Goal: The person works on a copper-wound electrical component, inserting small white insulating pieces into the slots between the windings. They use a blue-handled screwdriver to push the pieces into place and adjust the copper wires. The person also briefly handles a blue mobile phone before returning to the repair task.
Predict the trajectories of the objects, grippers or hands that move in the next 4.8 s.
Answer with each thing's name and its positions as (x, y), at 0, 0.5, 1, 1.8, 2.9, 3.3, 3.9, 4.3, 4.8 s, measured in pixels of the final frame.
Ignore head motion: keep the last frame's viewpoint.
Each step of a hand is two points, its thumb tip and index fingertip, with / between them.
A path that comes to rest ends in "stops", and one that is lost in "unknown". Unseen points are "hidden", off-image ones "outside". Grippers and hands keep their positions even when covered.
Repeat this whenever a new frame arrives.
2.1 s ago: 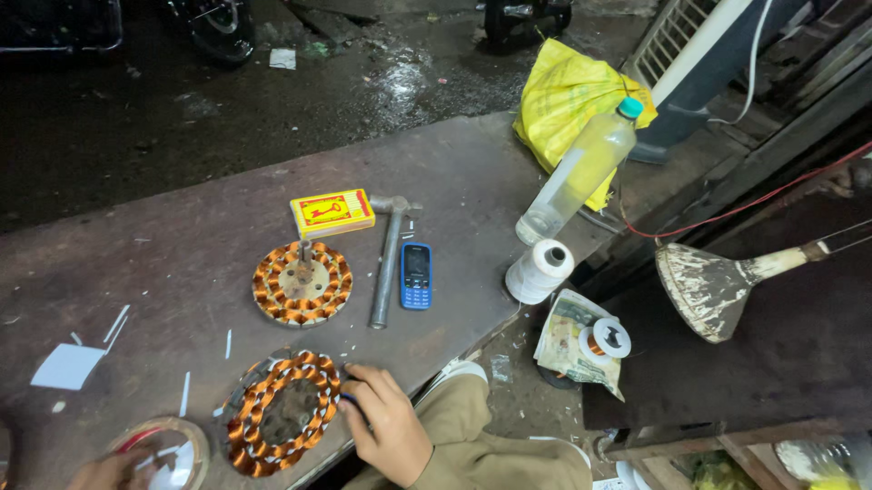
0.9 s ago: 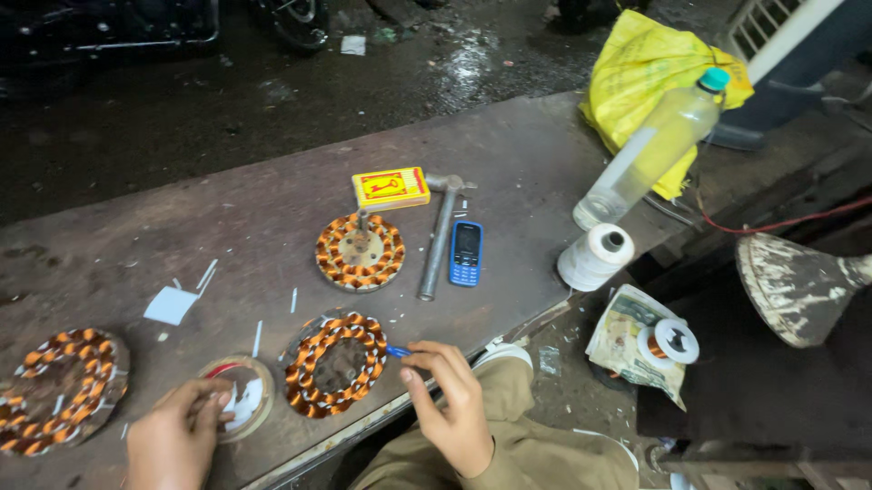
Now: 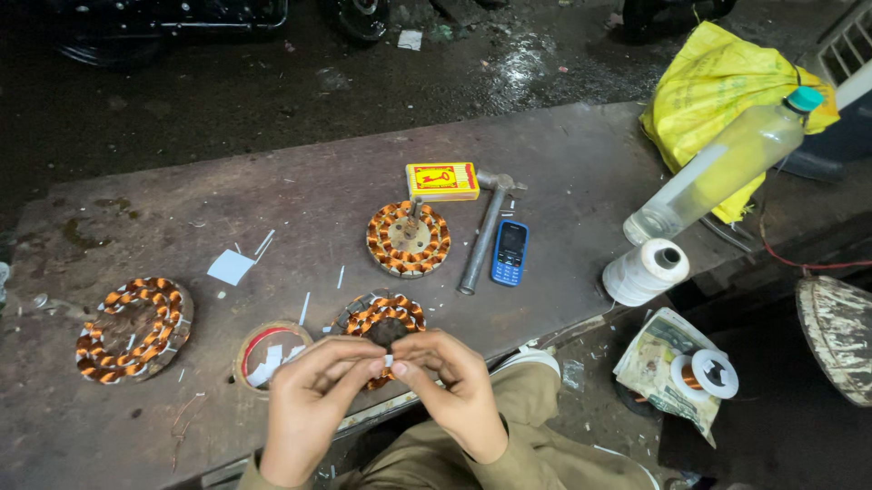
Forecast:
copper-wound fan stator with shaft: (384, 331) (384, 331) (380, 344) (408, 351) (401, 346) stops
small white insulating piece: (388, 359) (399, 351) (424, 339) (433, 348) (418, 352) (419, 354) (425, 355) (430, 352) (420, 355)
left hand: (371, 366)/(374, 353) (371, 347)/(363, 331) (374, 327)/(361, 302) (422, 365)/(412, 332) (410, 364)/(406, 333) stops
right hand: (400, 370)/(398, 348) (412, 359)/(412, 345) (433, 343)/(436, 334) (449, 362)/(445, 350) (448, 371)/(430, 357) (444, 366)/(432, 357) (433, 359)/(439, 359) (439, 361)/(445, 357) (434, 365)/(430, 360)

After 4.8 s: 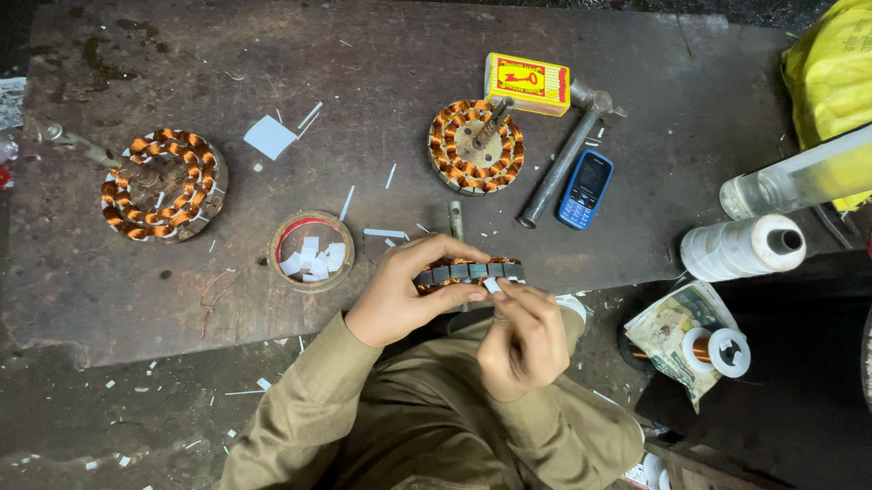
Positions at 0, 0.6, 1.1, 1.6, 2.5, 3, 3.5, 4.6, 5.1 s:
copper-wound fan stator with shaft: (467, 274) (469, 271) (472, 269) (485, 266) (483, 264) (486, 265) (490, 264) (500, 271) (501, 267)
small white insulating piece: (492, 286) (494, 281) (497, 277) (501, 271) (506, 274) (509, 273) (515, 273) (535, 284) (530, 283)
left hand: (475, 292)/(478, 260) (483, 293)/(485, 256) (485, 291)/(488, 256) (481, 285)/(482, 262) (476, 286)/(492, 271) (473, 288)/(497, 269) (485, 286)/(500, 268) (512, 288)/(511, 251) (512, 285)/(506, 252)
right hand: (503, 300)/(505, 296) (504, 318)/(499, 286) (518, 321)/(503, 287) (537, 304)/(519, 277) (504, 323)/(508, 284) (511, 323)/(509, 279) (514, 311)/(519, 277) (543, 293)/(551, 282) (540, 298)/(548, 290)

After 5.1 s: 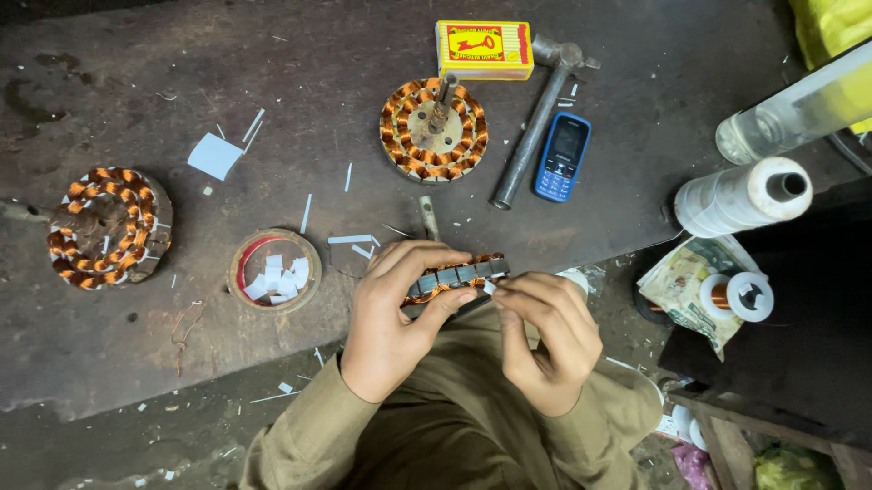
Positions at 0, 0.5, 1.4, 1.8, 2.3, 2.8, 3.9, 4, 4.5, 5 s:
right hand: (503, 301)/(508, 294) (502, 299)/(503, 294) (491, 287)/(506, 294) (490, 298)/(485, 292) (485, 294)/(481, 298) (491, 324)/(478, 299) (488, 329)/(479, 299) (490, 322)/(481, 298) (512, 314)/(505, 294) (507, 303)/(508, 297)

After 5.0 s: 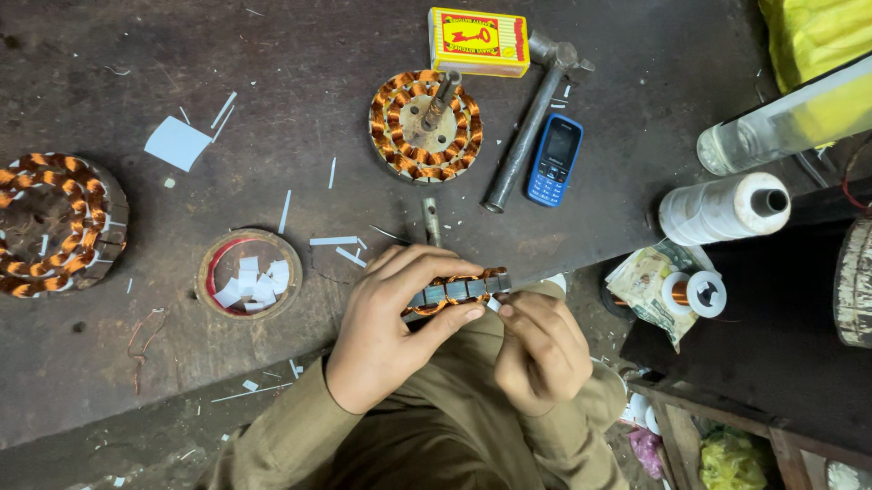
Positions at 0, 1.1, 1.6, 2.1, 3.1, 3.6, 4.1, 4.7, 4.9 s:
copper-wound fan stator with shaft: (456, 290) (457, 290) (461, 290) (469, 288) (455, 271) (456, 292) (456, 343) (448, 346) (446, 348)
small white insulating piece: (495, 305) (485, 297) (488, 296) (494, 298) (472, 290) (473, 300) hidden hidden hidden
left hand: (477, 311)/(472, 271) (474, 309)/(476, 270) (467, 308)/(478, 269) (471, 312)/(480, 264) (461, 312)/(460, 250) (467, 327)/(458, 273) (473, 368)/(458, 325) (472, 374)/(454, 335) (470, 379)/(453, 337)
right hand: (509, 312)/(516, 309) (493, 320)/(492, 308) (487, 309)/(487, 303) (505, 333)/(499, 300) (486, 327)/(485, 293) (476, 341)/(476, 311) (464, 386)/(469, 307) (464, 401)/(468, 320) (457, 411)/(465, 324)

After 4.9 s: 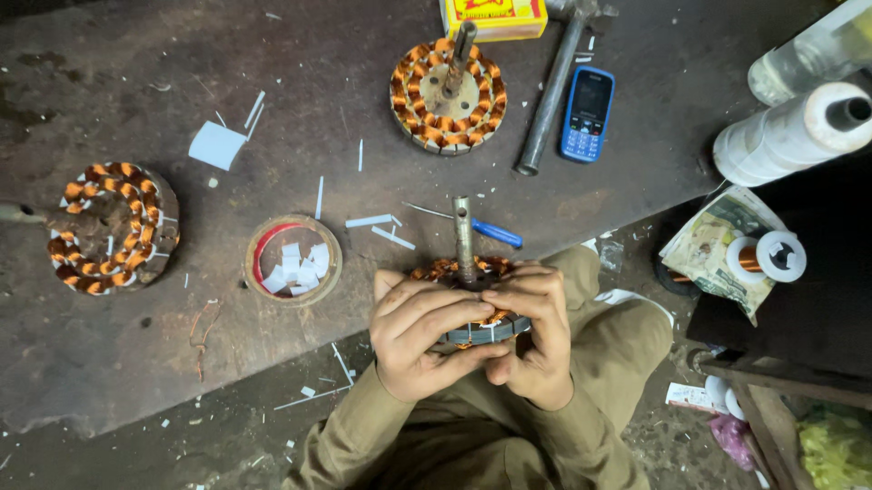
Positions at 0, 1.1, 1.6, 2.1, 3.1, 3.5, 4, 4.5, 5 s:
copper-wound fan stator with shaft: (476, 317) (469, 229) (470, 255) (468, 261) (474, 248) (464, 263) (447, 235) (444, 230) (453, 249)
blue keypad mobile phone: (587, 114) (587, 114) (587, 114) (587, 114) (587, 114) (595, 104) (639, 125) (550, 322) (539, 359)
left hand: (503, 347)/(480, 304) (446, 305)/(425, 263) (447, 273)/(432, 240) (458, 284)/(441, 250) (458, 275)/(440, 242) (452, 283)/(432, 247) (423, 258)/(400, 229) (420, 256)/(398, 228) (432, 276)/(403, 243)
right hand: (493, 379)/(494, 294) (499, 203)/(494, 167) (582, 190)/(585, 178) (627, 162)/(613, 138) (534, 256)/(550, 223) (576, 117)/(658, 69) (609, 139)/(721, 86) (549, 347)/(580, 307) (543, 386)/(570, 329)

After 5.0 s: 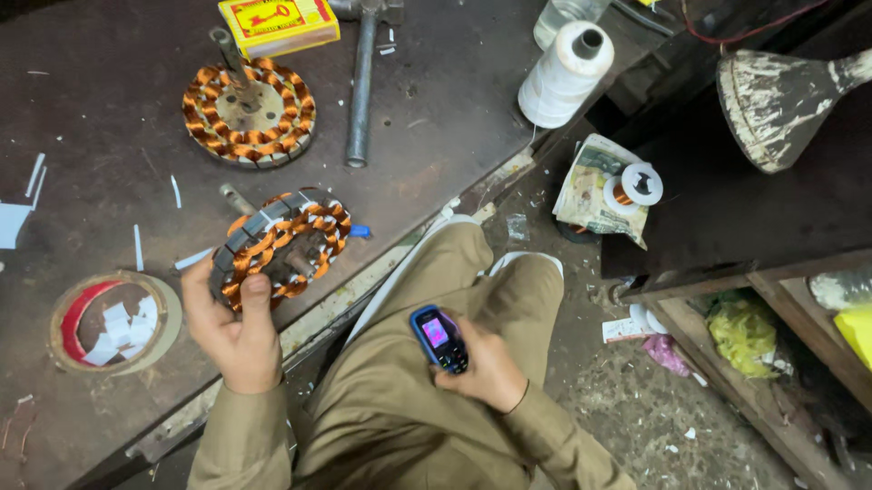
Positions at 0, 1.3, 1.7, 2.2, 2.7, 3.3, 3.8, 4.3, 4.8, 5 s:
copper-wound fan stator with shaft: (281, 248) (305, 251) (307, 256) (285, 263) (295, 259) (291, 253) (294, 246) (315, 263) (307, 254) (310, 249)
blue-handled screwdriver: (357, 231) (357, 231) (357, 231) (398, 205) (467, 213) (414, 197) (409, 242) (445, 284) (451, 270) (461, 262)
left hand: (259, 278)/(227, 255) (293, 281)/(265, 256) (310, 282)/(267, 257) (294, 283)/(251, 253) (318, 267)/(275, 230) (314, 261)/(272, 226) (315, 259)/(274, 223) (318, 278)/(291, 240) (327, 270)/(281, 229) (328, 269)/(284, 229)
right hand: (438, 360)/(446, 299) (401, 239)/(404, 222) (381, 250)/(386, 222) (420, 209)/(434, 202) (538, 214)/(513, 188) (416, 172)/(457, 173) (371, 226)/(406, 221) (386, 270)/(388, 253) (429, 270)/(416, 249) (429, 260)/(422, 244)

